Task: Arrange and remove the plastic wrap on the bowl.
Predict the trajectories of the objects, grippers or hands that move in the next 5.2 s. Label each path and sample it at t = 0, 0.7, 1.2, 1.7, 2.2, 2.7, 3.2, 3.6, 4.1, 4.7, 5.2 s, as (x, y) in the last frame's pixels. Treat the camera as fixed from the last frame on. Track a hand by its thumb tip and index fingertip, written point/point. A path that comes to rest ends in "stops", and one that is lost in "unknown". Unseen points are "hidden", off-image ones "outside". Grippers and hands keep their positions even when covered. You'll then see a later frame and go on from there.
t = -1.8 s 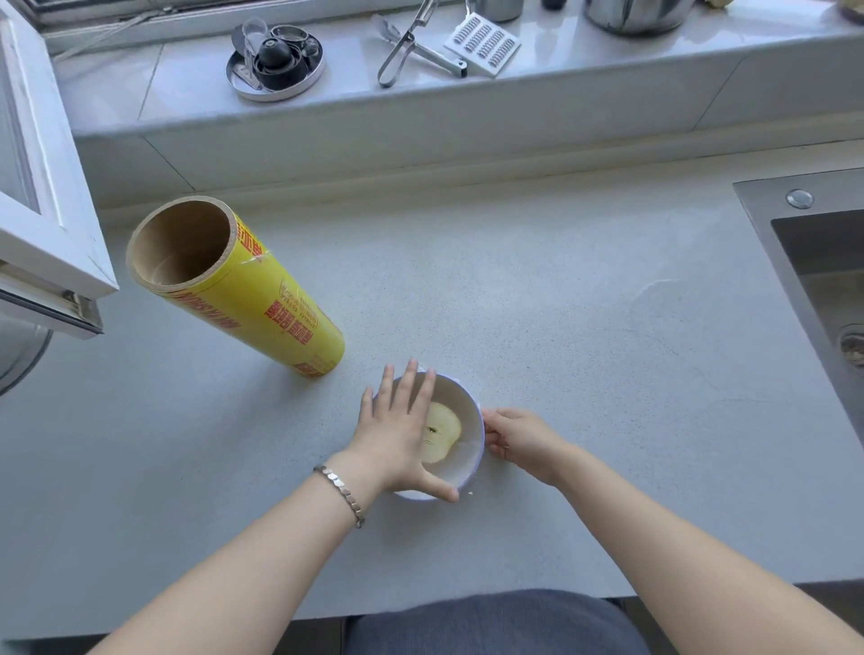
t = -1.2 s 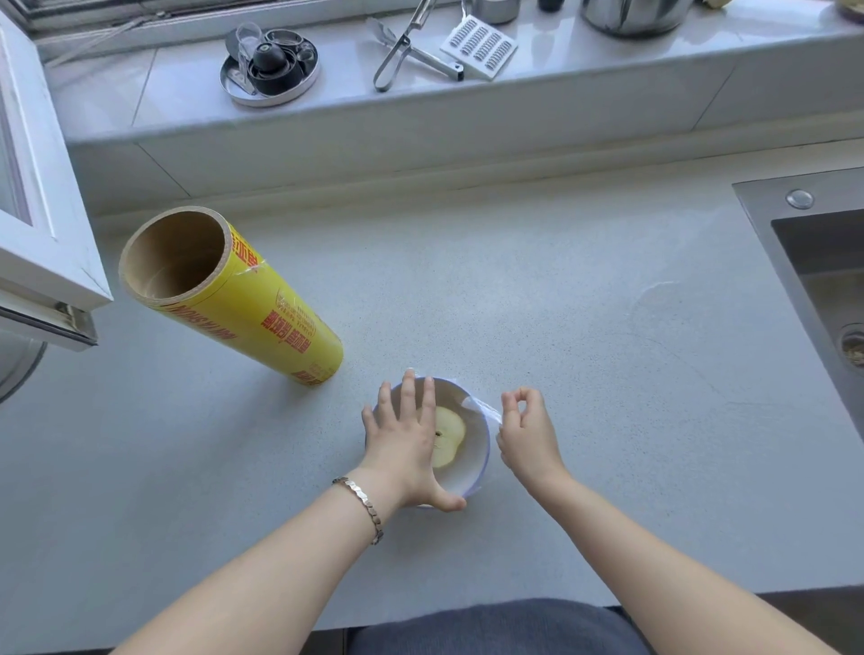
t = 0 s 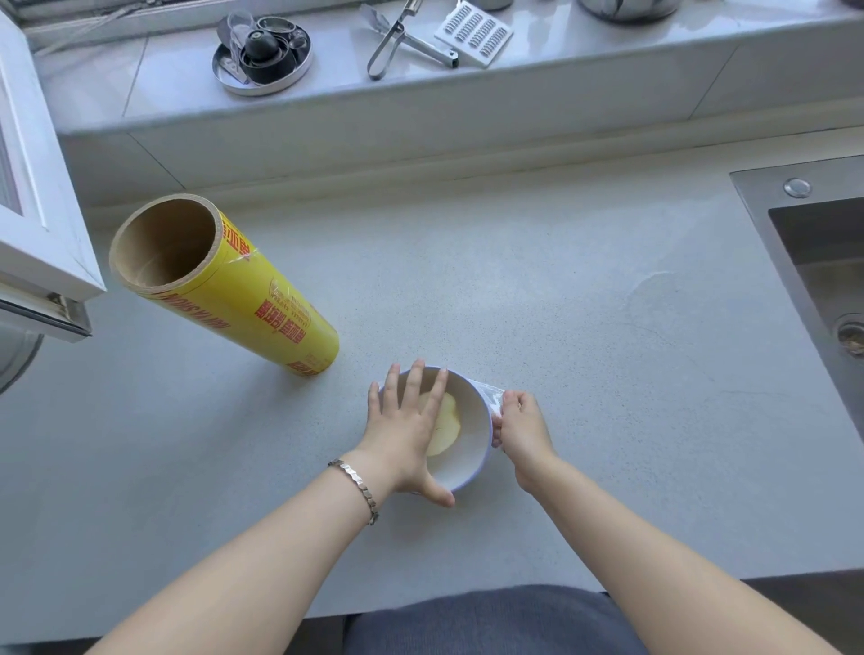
white blue-rimmed bowl with apple half: (443, 429) (438, 421) (440, 421) (430, 425) (423, 430) (430, 431) (420, 436) (426, 419) (437, 443) (438, 456) (431, 437)
clear plastic wrap sheet: (466, 417) (462, 408) (465, 409) (451, 410) (437, 406) (443, 408) (429, 412) (433, 397) (450, 417) (448, 430) (437, 417)
left hand: (451, 498)/(441, 364) (478, 472)/(404, 364) (464, 484)/(428, 356) (452, 434)/(394, 355) (380, 358)/(397, 389) (381, 375)/(395, 395) (364, 390)/(389, 392) (365, 375)/(391, 382) (401, 375)/(399, 391) (414, 391)/(409, 413) (385, 370)/(397, 392)
right hand: (505, 392)/(494, 403) (507, 385)/(492, 417) (502, 399)/(495, 415) (479, 393)/(476, 408) (479, 375)/(474, 397) (487, 366)/(478, 386) (483, 372)/(478, 372) (490, 368)/(436, 374) (464, 354)/(469, 385) (453, 365)/(466, 396) (481, 380)/(445, 367)

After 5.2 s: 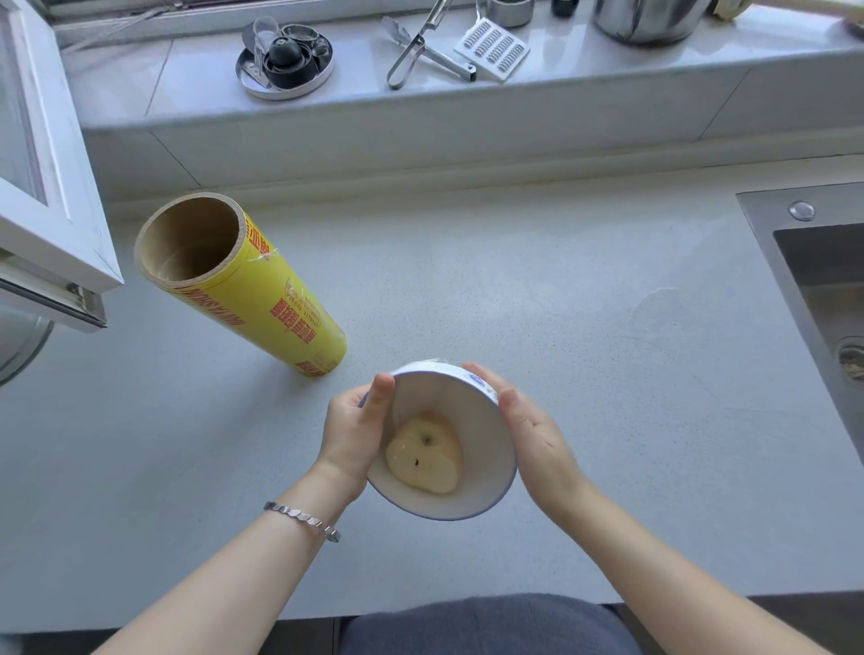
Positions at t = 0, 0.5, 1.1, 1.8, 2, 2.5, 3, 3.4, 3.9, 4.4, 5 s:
white blue-rimmed bowl with apple half: (440, 440) (431, 417) (463, 483) (464, 504) (467, 508) (465, 503) (476, 503) (469, 487) (472, 492) (473, 498) (471, 526)
clear plastic wrap sheet: (447, 421) (435, 404) (469, 456) (473, 475) (475, 471) (472, 471) (481, 472) (475, 463) (475, 475) (480, 475) (479, 495)
left hand: (399, 372)/(405, 395) (366, 349)/(402, 378) (483, 393)/(479, 430) (466, 450)/(459, 435) (470, 451)/(464, 438) (463, 443)/(463, 437) (469, 443)/(457, 421) (430, 394)/(445, 429) (433, 384)/(465, 433) (484, 459)/(468, 431) (483, 474)/(474, 454)
right hand: (492, 385)/(456, 372) (486, 405)/(451, 381) (459, 424)/(461, 402) (472, 432)/(490, 448) (488, 399)/(494, 427) (462, 395)/(470, 407) (466, 412)/(464, 415) (493, 393)/(473, 414) (481, 437)/(469, 450) (468, 409)/(464, 414) (483, 425)/(507, 451)

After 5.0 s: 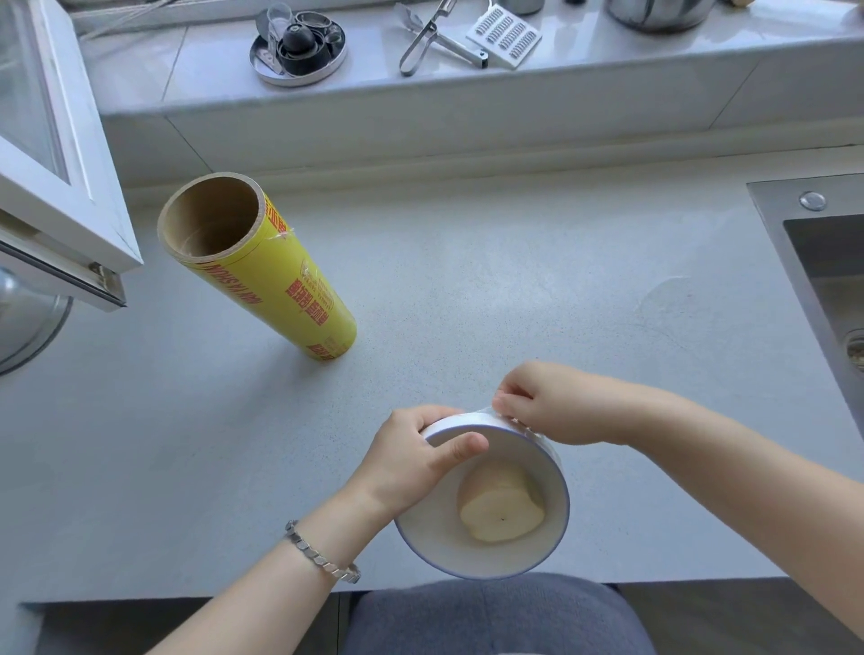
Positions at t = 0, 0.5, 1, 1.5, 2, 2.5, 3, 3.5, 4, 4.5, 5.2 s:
white blue-rimmed bowl with apple half: (483, 496) (484, 498) (476, 475) (460, 464) (467, 456) (454, 442) (460, 490) (461, 447) (472, 479) (473, 466) (482, 481)
clear plastic wrap sheet: (490, 469) (489, 476) (482, 453) (474, 437) (472, 434) (460, 425) (465, 469) (464, 434) (477, 460) (480, 446) (492, 448)
left hand: (496, 444)/(485, 430) (485, 433)/(483, 430) (459, 407)/(446, 425) (435, 396)/(431, 422) (421, 382)/(455, 388) (411, 362)/(437, 380) (424, 409)/(436, 430) (394, 370)/(433, 394) (438, 366)/(459, 413) (422, 370)/(465, 404) (443, 384)/(479, 395)
right hand: (494, 402)/(518, 426) (498, 380)/(485, 384) (525, 342)/(487, 381) (507, 371)/(515, 398) (485, 371)/(494, 392) (489, 362)/(442, 359) (508, 348)/(442, 397) (493, 400)/(463, 399) (483, 378)/(475, 408) (486, 378)/(496, 400) (520, 361)/(527, 384)

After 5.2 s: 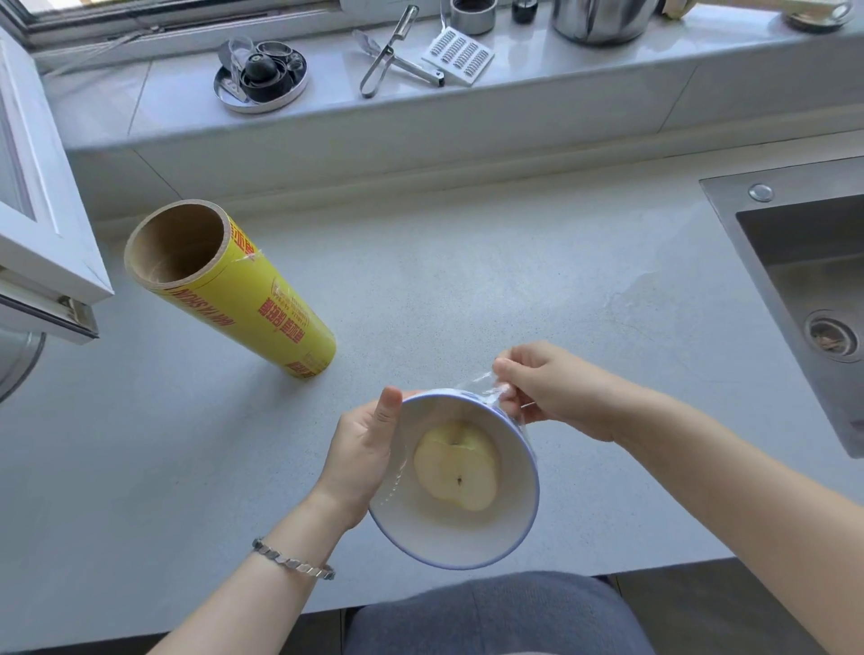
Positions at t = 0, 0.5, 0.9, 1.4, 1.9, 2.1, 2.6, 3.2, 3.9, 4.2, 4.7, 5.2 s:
white blue-rimmed bowl with apple half: (454, 479) (455, 470) (441, 461) (435, 435) (419, 427) (417, 432) (415, 433) (427, 443) (434, 441) (428, 420) (435, 427) (421, 449)
clear plastic wrap sheet: (467, 448) (465, 448) (446, 442) (443, 423) (434, 416) (433, 420) (432, 425) (446, 431) (447, 432) (436, 413) (437, 416) (433, 436)
left hand: (408, 388)/(450, 398) (399, 381)/(442, 396) (375, 356)/(421, 401) (347, 358)/(399, 384) (331, 355)/(381, 372) (331, 356)/(378, 375) (336, 348)/(381, 372) (376, 356)/(384, 380) (364, 358)/(397, 383) (348, 349)/(383, 378) (383, 346)/(400, 353) (366, 362)/(407, 397)
right hand: (489, 362)/(496, 383) (461, 395)/(464, 411) (459, 357)/(419, 364) (483, 349)/(441, 396) (463, 357)/(464, 381) (460, 365)/(456, 382) (479, 398)/(479, 388) (494, 394)/(489, 394) (466, 409)/(463, 409) (468, 391)/(448, 381) (479, 377)/(450, 395) (490, 384)/(476, 395)

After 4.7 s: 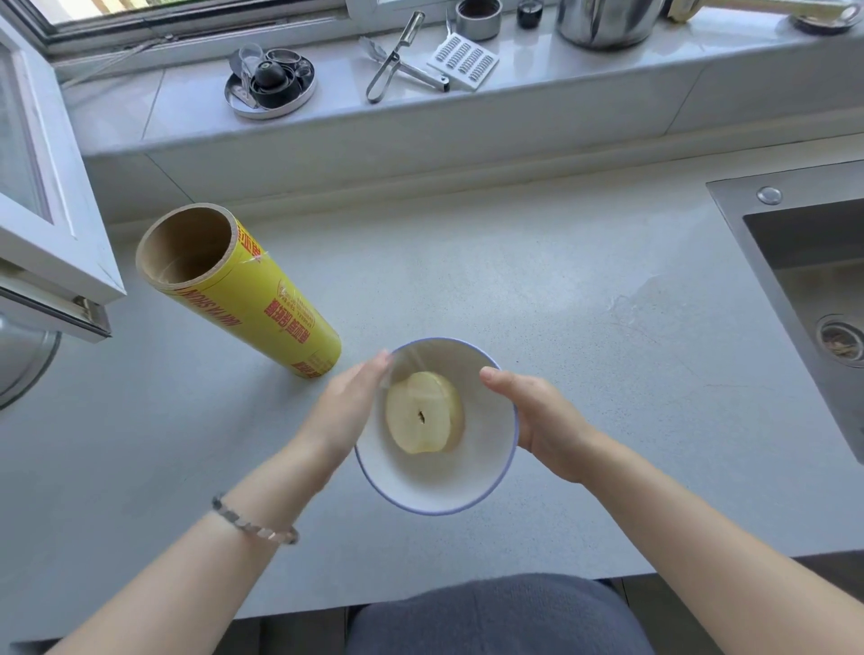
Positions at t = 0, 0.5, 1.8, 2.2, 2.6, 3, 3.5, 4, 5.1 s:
white blue-rimmed bowl with apple half: (436, 427) (422, 448) (427, 461) (433, 462) (425, 444) (425, 439) (429, 444) (427, 421) (441, 384)
clear plastic wrap sheet: (437, 416) (434, 435) (442, 440) (446, 442) (435, 429) (438, 427) (441, 432) (433, 412) (442, 378)
left hand: (385, 346)/(402, 354) (367, 361)/(408, 396) (383, 365)/(413, 397) (376, 368)/(418, 398) (367, 356)/(405, 380) (353, 356)/(396, 380) (360, 360)/(401, 384) (354, 352)/(383, 381) (382, 354)/(399, 384)
right hand: (479, 378)/(450, 396) (490, 385)/(477, 396) (464, 371)/(460, 396) (451, 398)/(455, 414) (466, 362)/(424, 383) (481, 391)/(460, 400) (467, 389)/(459, 413) (493, 341)/(442, 346) (492, 361)/(463, 378)

